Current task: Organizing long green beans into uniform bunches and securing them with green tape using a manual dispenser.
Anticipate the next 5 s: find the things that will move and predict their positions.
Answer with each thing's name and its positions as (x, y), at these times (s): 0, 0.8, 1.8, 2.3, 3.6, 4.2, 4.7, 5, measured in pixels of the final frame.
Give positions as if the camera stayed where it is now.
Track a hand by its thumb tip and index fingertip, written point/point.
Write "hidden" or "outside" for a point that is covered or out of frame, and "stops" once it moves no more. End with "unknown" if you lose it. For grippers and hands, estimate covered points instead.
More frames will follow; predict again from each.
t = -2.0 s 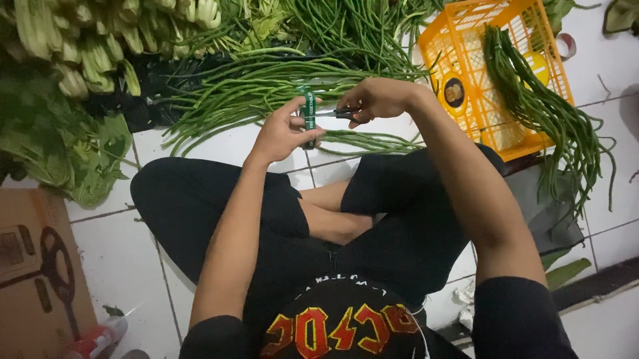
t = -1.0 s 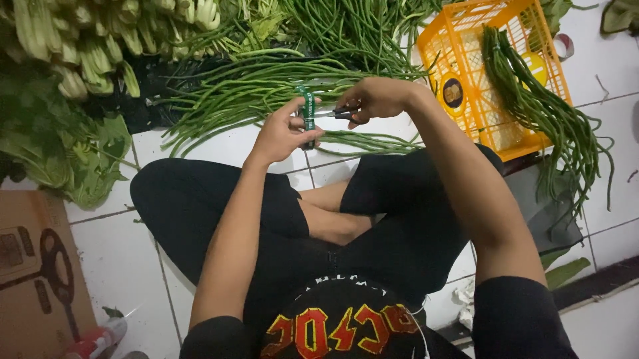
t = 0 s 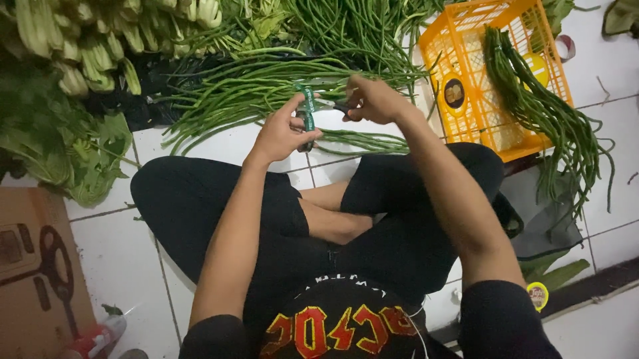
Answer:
scissors with red and black handles: (337, 106) (314, 173) (308, 171) stops
roll of green tape: (308, 135) (315, 131) (329, 147) (314, 149) hidden (254, 161) stops
strip of green tape: (307, 96) (322, 112) (341, 130) (340, 112) (324, 95) (311, 88) (319, 59) (280, 54)
bunch of long green beans: (365, 141) (365, 141) (365, 141) (365, 141) (342, 137) (324, 128) (301, 144) (306, 148)
left hand: (318, 136)/(305, 98) (324, 145)/(320, 110) (329, 160)/(342, 135) (316, 165)/(322, 124) (310, 116)/(311, 118) (336, 120)/(316, 101) (290, 96)/(297, 125) (304, 108)/(311, 124)
right hand: (349, 119)/(347, 99) (331, 175)/(332, 175) (339, 122)/(331, 98) (348, 101)/(348, 79) (309, 145)/(316, 109) (320, 137)/(319, 126) (315, 108)/(319, 94) (295, 105)/(292, 101)

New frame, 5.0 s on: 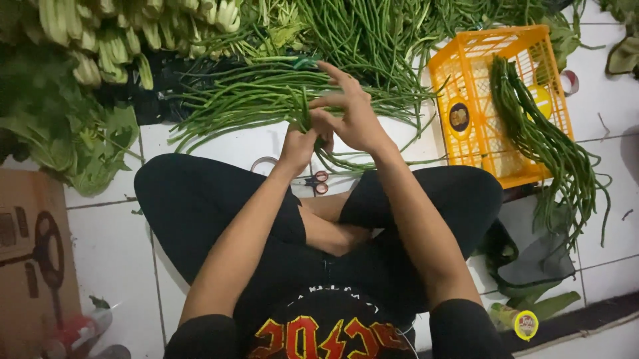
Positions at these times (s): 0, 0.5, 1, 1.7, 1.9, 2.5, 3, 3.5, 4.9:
strip of green tape: (305, 65) (305, 61) (326, 80) (323, 85) (313, 95) (349, 67) (264, 38) (278, 34) hidden
bunch of long green beans: (326, 155) (325, 148) (321, 137) (316, 135) (319, 140) (320, 145) (333, 152) (335, 150) (338, 147)
left hand: (320, 118)/(325, 133) (326, 122)/(332, 115) (304, 99)/(325, 85) (285, 97)/(306, 86) (298, 104)/(315, 104) (305, 98)/(309, 128) (328, 122)/(327, 128) (319, 108)/(321, 124) (310, 108)/(333, 124)
right hand: (313, 114)/(310, 110) (315, 116)/(312, 111) (321, 130)/(320, 121) (317, 138)/(318, 128) (303, 155)/(316, 138) (321, 122)/(328, 93) (290, 101)/(296, 106) (287, 115)/(295, 85) (326, 156)/(332, 120)

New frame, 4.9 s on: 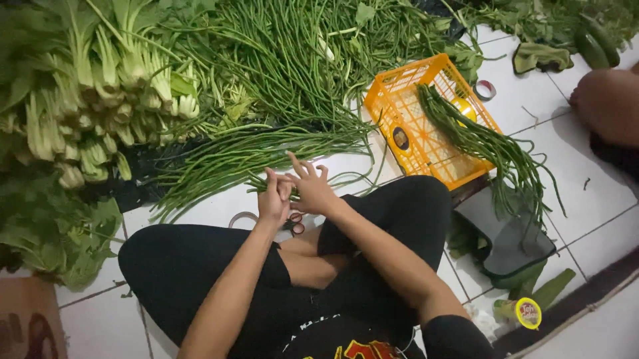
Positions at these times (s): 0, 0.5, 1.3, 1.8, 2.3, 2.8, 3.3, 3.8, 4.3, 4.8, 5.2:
strip of green tape: hidden hidden hidden hidden (270, 164) (245, 178) (240, 173) (238, 171) (241, 178) (241, 184) (241, 184)
bunch of long green beans: (299, 196) (298, 195) (292, 191) (283, 191) (274, 189) (267, 192) (268, 190) (261, 188) (258, 186) (259, 186) (261, 190)
left hand: (266, 172)/(289, 179) (278, 170)/(292, 186) (251, 165)/(266, 192) (238, 163)/(261, 186) (211, 163)/(236, 183) (209, 164)/(236, 175) (209, 165)/(236, 166) (205, 162)/(236, 154) (212, 164)/(243, 157) (223, 163)/(245, 177) (221, 162)/(244, 177)
right hand: (293, 208)/(289, 175) (299, 205)/(291, 188) (297, 200)/(291, 193) (288, 201)/(282, 186) (278, 166)/(274, 143) (249, 178)/(247, 141) (246, 187)/(244, 139) (237, 188)/(236, 142) (242, 192)/(244, 143) (240, 195)/(236, 145) (246, 201)/(255, 194)

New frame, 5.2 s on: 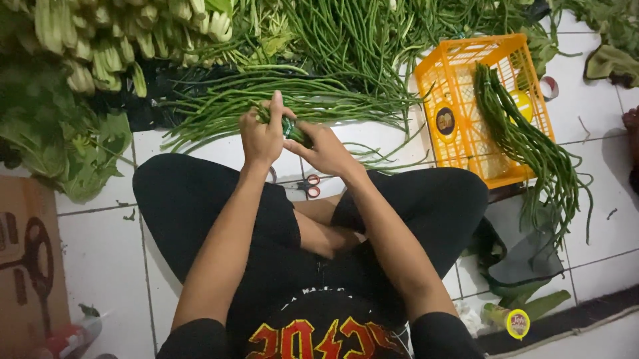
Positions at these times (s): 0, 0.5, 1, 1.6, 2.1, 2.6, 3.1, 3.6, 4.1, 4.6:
strip of green tape: (288, 127) (310, 120) (319, 116) (316, 109) (304, 113) (304, 124) (308, 120) (285, 107) hidden hidden
bunch of long green beans: (308, 140) (321, 127) (332, 126) (329, 122) (322, 125) (326, 139) (331, 136) (317, 131) (512, 116) (541, 124)
left hand: (277, 95)/(294, 120) (310, 116)/(305, 120) (309, 130)/(302, 126) (316, 120)/(304, 123) (315, 120)/(300, 119) (312, 130)/(304, 119) (315, 126)/(305, 99) (295, 111)/(296, 109) (325, 126)/(325, 100) (360, 154)/(359, 135)
right hand: (285, 147)/(295, 141) (309, 134)/(317, 136) (318, 132)/(326, 138) (318, 121)/(324, 125) (308, 126)/(314, 124) (311, 134)/(313, 132) (315, 134)/(319, 134) (314, 145)/(318, 124) (599, 105)/(558, 100) unknown

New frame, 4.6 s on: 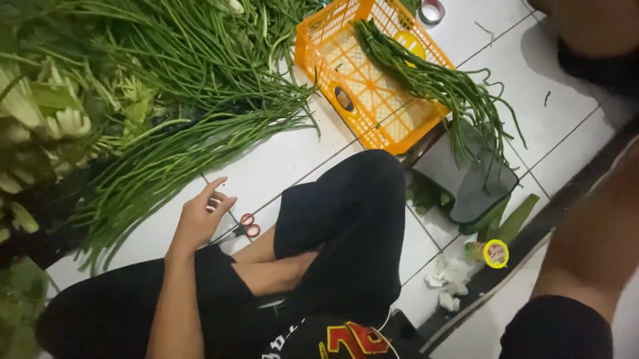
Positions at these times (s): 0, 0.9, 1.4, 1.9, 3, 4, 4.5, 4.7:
bunch of long green beans: (375, 93) (433, 62) (406, 67) hidden hidden hidden hidden hidden
bunch of long green beans: hidden hidden hidden hidden (161, 202) (164, 212) (167, 220) (173, 224)
left hand: (234, 202)/(226, 181) (239, 215)/(231, 198) (230, 218)/(223, 205) (189, 204)/(184, 201) (137, 207)/(135, 213) (109, 209)/(114, 208) (95, 228)/(120, 235) (98, 231)/(124, 235)

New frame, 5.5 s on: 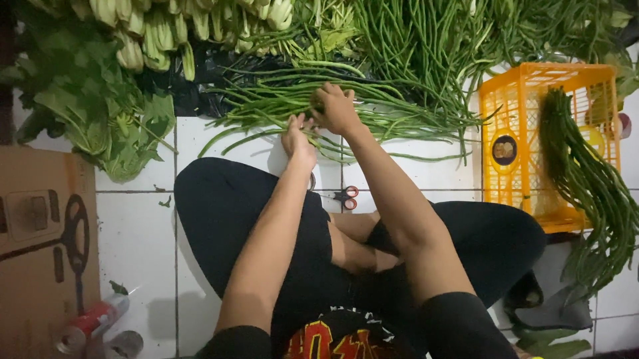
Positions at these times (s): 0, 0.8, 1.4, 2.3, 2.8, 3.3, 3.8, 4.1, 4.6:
bunch of long green beans: (326, 145) (323, 125) (335, 123) (338, 122) (338, 121) (375, 146) (364, 141) (372, 137) (399, 152)
left hand: (292, 117)/(295, 118) (282, 94)/(276, 81) (262, 97)/(280, 86) (329, 112)/(339, 93) (281, 87)/(299, 86) (310, 97)/(310, 120) (304, 109)/(307, 118) (307, 106)/(310, 114) (337, 106)/(336, 128)
right hand: (314, 114)/(319, 104) (328, 124)/(331, 116) (348, 141)/(353, 134) (335, 121)/(326, 119) (362, 147)/(362, 134) (426, 161)/(433, 158) (403, 155)/(404, 146) (413, 148)/(419, 143) (450, 168)/(456, 170)

